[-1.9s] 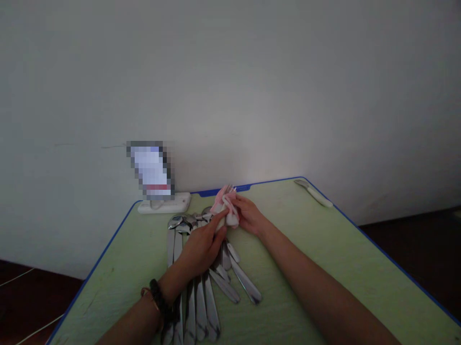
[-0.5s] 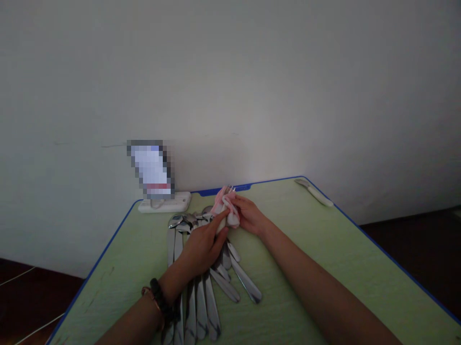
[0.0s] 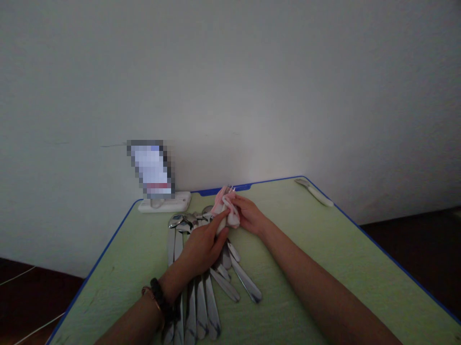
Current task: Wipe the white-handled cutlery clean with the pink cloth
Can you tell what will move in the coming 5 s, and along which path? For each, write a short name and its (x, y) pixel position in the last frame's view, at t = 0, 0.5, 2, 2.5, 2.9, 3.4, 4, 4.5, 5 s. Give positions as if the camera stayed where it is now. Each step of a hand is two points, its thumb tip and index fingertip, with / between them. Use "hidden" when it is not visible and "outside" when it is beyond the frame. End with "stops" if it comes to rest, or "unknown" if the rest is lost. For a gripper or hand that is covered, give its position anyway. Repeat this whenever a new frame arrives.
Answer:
right hand: (226, 199)/(224, 196) (226, 199)/(225, 196) (226, 198)/(224, 196) (236, 189)/(234, 193) (234, 188)/(230, 192) (233, 189)/(229, 194) (232, 192)/(230, 195) (233, 201)/(231, 199) (230, 198)/(228, 197)

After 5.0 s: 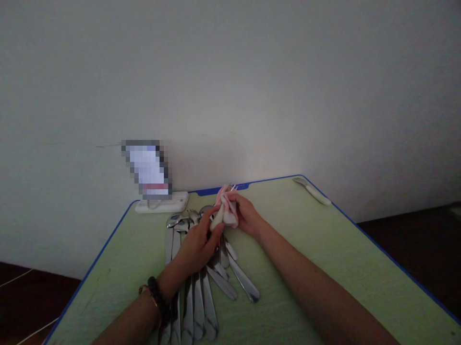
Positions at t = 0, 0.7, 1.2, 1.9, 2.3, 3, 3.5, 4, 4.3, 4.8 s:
left hand: (222, 224)/(219, 207) (221, 226)/(222, 209) (223, 229)/(224, 216) (225, 229)/(223, 212) (225, 230)/(223, 213) (225, 236)/(227, 213) (227, 232)/(221, 208) (223, 233)/(224, 211) (225, 235)/(225, 213) (225, 230)/(224, 212)
right hand: (228, 197)/(225, 197) (233, 192)/(233, 191) (232, 187)/(231, 190) (225, 196)/(223, 196) (225, 197)/(224, 196) (224, 196)/(222, 197) stops

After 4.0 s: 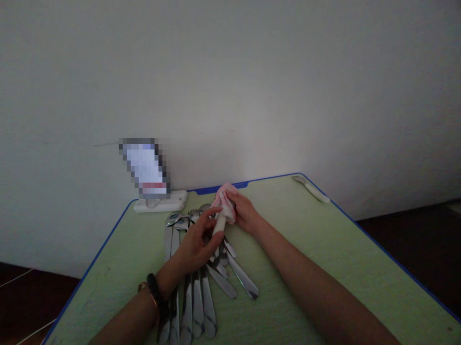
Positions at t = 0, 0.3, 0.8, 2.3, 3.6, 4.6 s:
white-handled fork: (223, 214) (224, 214) (224, 211) (222, 218) (223, 214) (224, 205)
left hand: (221, 231)/(222, 210) (223, 233)/(223, 211) (223, 228)/(223, 210) (217, 237)/(221, 223) (230, 237)/(233, 225) (227, 230)/(220, 220)
right hand: (224, 190)/(223, 192) (225, 190)/(224, 193) (224, 191)/(221, 194) (228, 186)/(225, 189) (221, 190)/(211, 201) (223, 190)/(218, 199)

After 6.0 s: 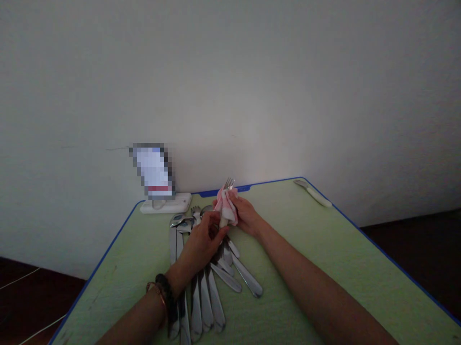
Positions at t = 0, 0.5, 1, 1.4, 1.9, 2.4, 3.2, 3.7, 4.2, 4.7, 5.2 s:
pink and white cloth: (226, 205) (226, 205) (229, 205) (231, 205) (245, 227) (258, 222) (256, 211) (245, 215) (249, 210) (252, 207) (249, 210)
white-handled fork: (226, 204) (225, 203) (227, 204) (231, 206) (246, 228) (254, 226) (250, 209) (240, 211) (245, 206) (247, 204) (244, 206)
pile of metal cutlery: (205, 275) (205, 275) (205, 275) (205, 275) (205, 275) (205, 275) (195, 284) (183, 290) (187, 286) stops
left hand: (226, 226)/(220, 219) (225, 225)/(218, 221) (226, 228)/(220, 225) (215, 215)/(214, 226) (223, 221)/(216, 237) (224, 222)/(226, 239) (222, 270)/(233, 250) (204, 259)/(215, 234) (218, 219)/(219, 214) (223, 204)/(220, 193) (219, 216)/(221, 201)
right hand: (228, 190)/(220, 197) (225, 194)/(219, 199) (229, 190)/(225, 197) (223, 197)/(224, 204) (233, 231)/(242, 230) (251, 223)/(255, 224) (248, 206)/(249, 211) (240, 208)/(238, 209) (245, 202)/(243, 206) (249, 200)/(245, 202) (245, 202)/(242, 205)

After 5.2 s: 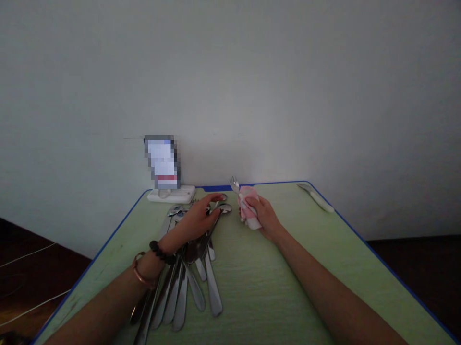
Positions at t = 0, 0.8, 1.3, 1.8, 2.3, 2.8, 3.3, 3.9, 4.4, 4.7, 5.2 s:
pink and white cloth: (249, 206) (242, 213) (233, 204) (227, 200) (229, 200) stops
white-handled fork: (245, 202) (225, 217) (222, 201) (226, 202) (228, 202) (231, 203) stops
left hand: (220, 209)/(223, 196) (213, 207)/(215, 212) (205, 199)/(206, 197) (210, 201)/(213, 201) (218, 215)/(216, 209) (220, 222)/(221, 213) (222, 219)/(217, 228) (222, 221)/(216, 231) stops
right hand: (246, 198)/(243, 201) (239, 204)/(239, 210) (244, 195)/(233, 200) (234, 210)/(230, 206) (235, 205)/(232, 203) (239, 199)/(234, 202) (244, 195)/(236, 199) stops

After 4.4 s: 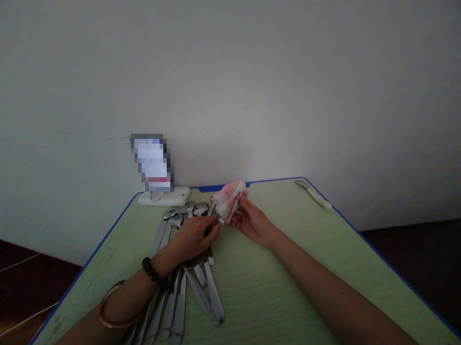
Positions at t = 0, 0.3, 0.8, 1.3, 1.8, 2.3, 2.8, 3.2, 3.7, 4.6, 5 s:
right hand: (240, 195)/(232, 200) (240, 195)/(232, 201) (239, 196)/(232, 200) (239, 195)/(232, 201) (238, 195)/(231, 201) (239, 195)/(231, 201) (239, 196)/(232, 202) (238, 196)/(231, 202) (239, 195)/(232, 202) (233, 202)/(231, 199) (228, 209)/(227, 209)

